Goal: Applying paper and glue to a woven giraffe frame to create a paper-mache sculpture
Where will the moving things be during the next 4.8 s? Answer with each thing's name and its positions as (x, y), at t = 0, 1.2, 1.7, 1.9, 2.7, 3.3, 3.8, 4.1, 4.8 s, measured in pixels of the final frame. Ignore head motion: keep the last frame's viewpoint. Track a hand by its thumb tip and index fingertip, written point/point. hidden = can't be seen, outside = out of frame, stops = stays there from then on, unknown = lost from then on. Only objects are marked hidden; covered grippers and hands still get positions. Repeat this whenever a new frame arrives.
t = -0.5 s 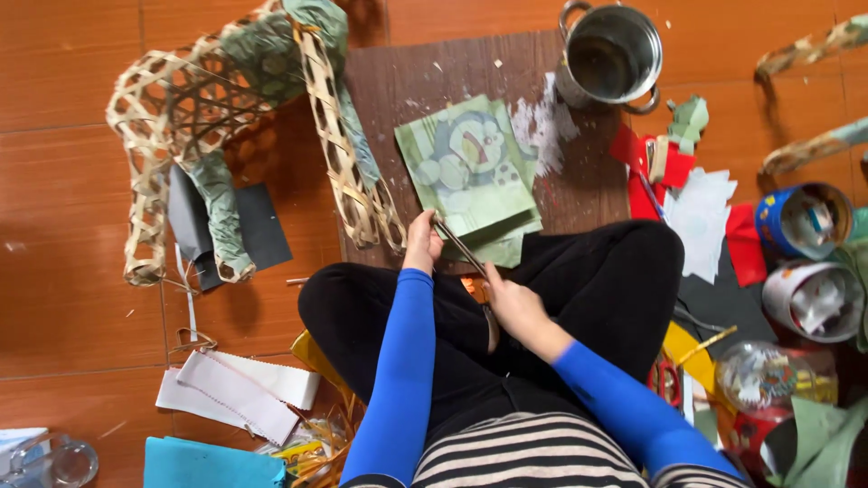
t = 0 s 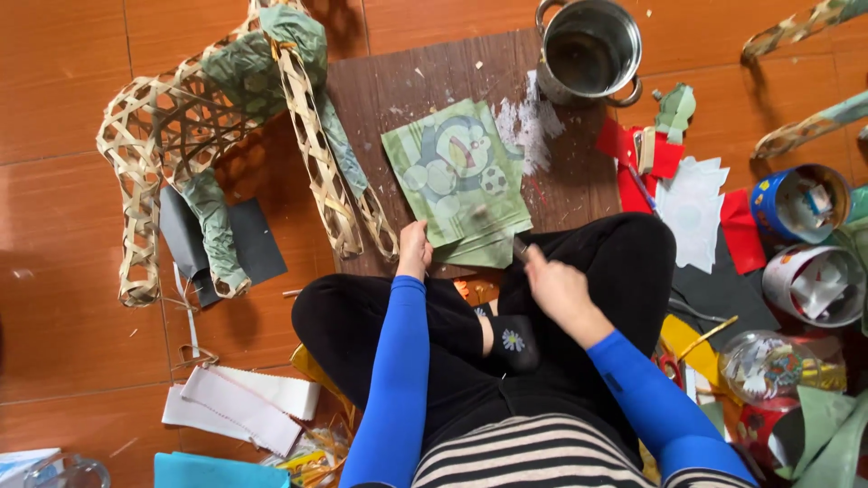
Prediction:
woven bamboo giraffe frame: (217, 102) (217, 102) (217, 102) (217, 102) (242, 127) (274, 159) (287, 177) (287, 177) (268, 165)
thin dark glue brush: (505, 235) (490, 164) (575, 91) (603, 93) (623, 110) stops
green cartoon-printed paper sheet: (454, 171) (444, 175) (452, 176) (454, 167) (515, 272) (411, 212) (389, 200) (388, 201) (381, 199)
left hand: (424, 216)/(424, 214) (420, 215)/(417, 215) (430, 210)/(424, 212) (437, 200)/(435, 202) (345, 150)/(348, 151) (318, 199)/(344, 189) (329, 203)/(334, 210) (337, 204)/(342, 213) (366, 131)/(347, 114)
right hand: (524, 267)/(526, 248) (516, 212)/(511, 184) (580, 90)/(558, 97) (623, 115)/(591, 106) (521, 307)/(485, 324) (351, 107)/(377, 120) (349, 88)/(369, 89) (350, 112)/(359, 109) (342, 149)/(366, 87)

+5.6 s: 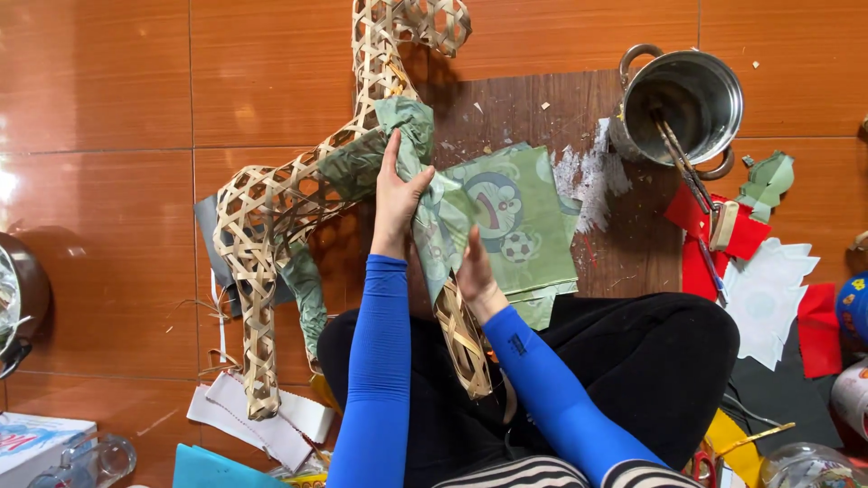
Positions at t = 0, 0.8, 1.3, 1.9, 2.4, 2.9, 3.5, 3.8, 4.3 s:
woven bamboo giraffe frame: (325, 176) (343, 170) (340, 183) (314, 193) (319, 189) (319, 189) (323, 175) (394, 83) (453, 53)
green cartoon-printed paper sheet: (437, 217) (427, 171) (428, 182) (396, 201) (404, 202) (407, 202) (409, 195) (490, 70) (564, 48)
left hand: (438, 173)/(398, 127) (422, 224)/(422, 211) (423, 243)/(399, 221) (247, 382)/(236, 369) (242, 380)/(233, 367) (236, 383)/(228, 369) (226, 364)/(216, 352) (314, 252)/(291, 244) (471, 264)/(460, 255)
right hand: (479, 240)/(461, 225) (413, 260)/(420, 239) (463, 300)/(452, 290) (455, 297)/(427, 302) (448, 304)/(431, 307) (451, 298)/(436, 305) (456, 328)/(426, 326) (556, 202)/(533, 204) (639, 187)/(667, 114)

